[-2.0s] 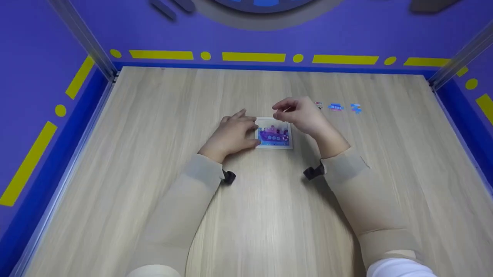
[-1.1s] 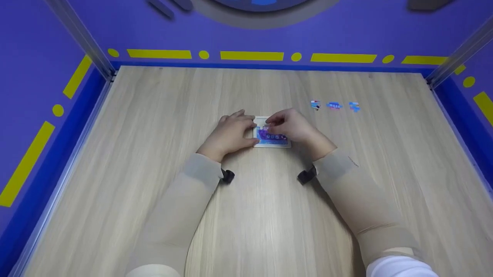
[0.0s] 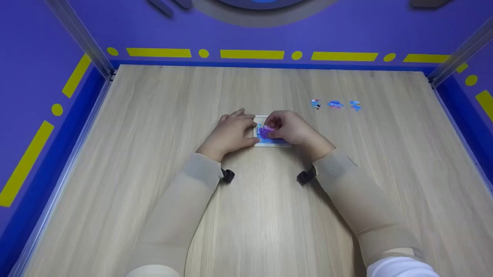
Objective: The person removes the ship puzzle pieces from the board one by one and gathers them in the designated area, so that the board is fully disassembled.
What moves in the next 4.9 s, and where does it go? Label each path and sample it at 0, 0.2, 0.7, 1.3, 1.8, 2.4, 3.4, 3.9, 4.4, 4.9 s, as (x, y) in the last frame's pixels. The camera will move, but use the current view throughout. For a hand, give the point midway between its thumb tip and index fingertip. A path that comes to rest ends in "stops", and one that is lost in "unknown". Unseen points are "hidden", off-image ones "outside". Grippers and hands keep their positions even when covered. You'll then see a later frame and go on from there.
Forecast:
purple and blue ship puzzle piece: (263, 131) (263, 131) (262, 131) (278, 114) (303, 104) (320, 106) (320, 118) stops
right hand: (270, 134) (270, 132) (269, 129) (285, 116) (310, 105) (327, 108) (325, 118) (325, 119) (324, 117) (302, 115)

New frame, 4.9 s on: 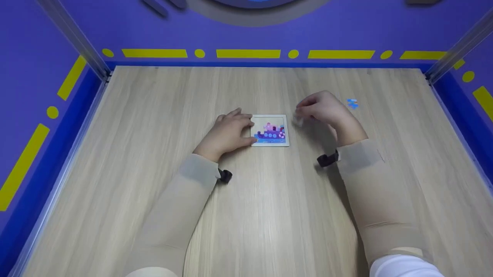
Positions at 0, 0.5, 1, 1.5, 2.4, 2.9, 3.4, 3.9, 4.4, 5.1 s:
pink pig puzzle piece: (270, 128) (270, 128) (270, 128) (270, 129) (271, 127) (268, 126) (271, 124) (277, 115) (307, 103) (333, 105)
right hand: (299, 114) (280, 123) (273, 131) (273, 132) (275, 132) (272, 128) (274, 123) (283, 115) (313, 104) (337, 103)

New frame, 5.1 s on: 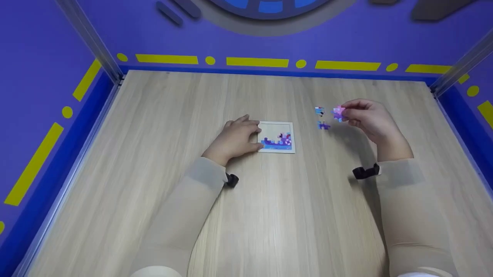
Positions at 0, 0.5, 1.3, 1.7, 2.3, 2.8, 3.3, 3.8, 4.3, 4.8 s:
pink pig puzzle piece: (339, 114) (341, 122) (341, 125) (341, 125) hidden hidden (341, 126) stops
right hand: (343, 113) (345, 122) (346, 125) (346, 123) (327, 120) (302, 128) (287, 134) (287, 138) stops

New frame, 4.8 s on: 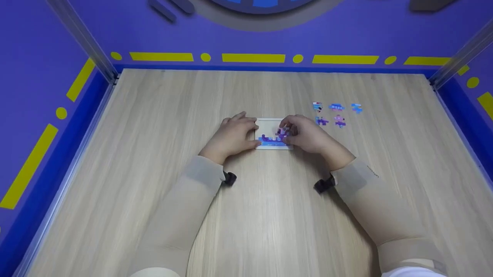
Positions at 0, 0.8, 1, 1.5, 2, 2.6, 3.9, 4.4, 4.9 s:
dark purple and white puzzle piece: (283, 132) (284, 132) (284, 128) (297, 123) (321, 113) (351, 108) (358, 121) stops
right hand: (284, 137) (286, 133) (287, 130) (299, 125) (324, 114) (355, 108) (364, 121) stops

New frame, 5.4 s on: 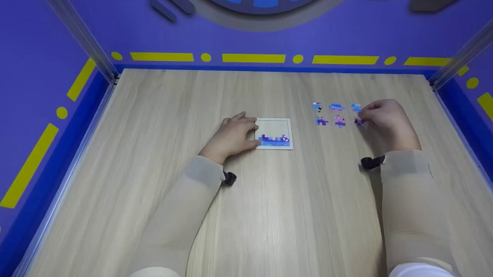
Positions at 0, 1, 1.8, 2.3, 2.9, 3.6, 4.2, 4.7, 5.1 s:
right hand: (362, 118) (303, 108) (281, 120) (272, 134) (272, 140) stops

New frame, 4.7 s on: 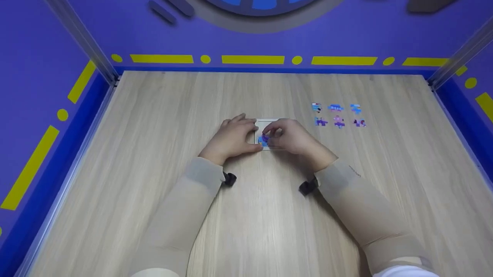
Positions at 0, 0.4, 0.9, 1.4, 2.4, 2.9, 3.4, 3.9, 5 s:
blue water corner puzzle piece: (264, 141) (264, 141) (264, 140) (280, 125) (315, 118) (318, 129) (324, 136) stops
right hand: (269, 141) (269, 139) (269, 136) (285, 122) (318, 115) (323, 127) (328, 135) stops

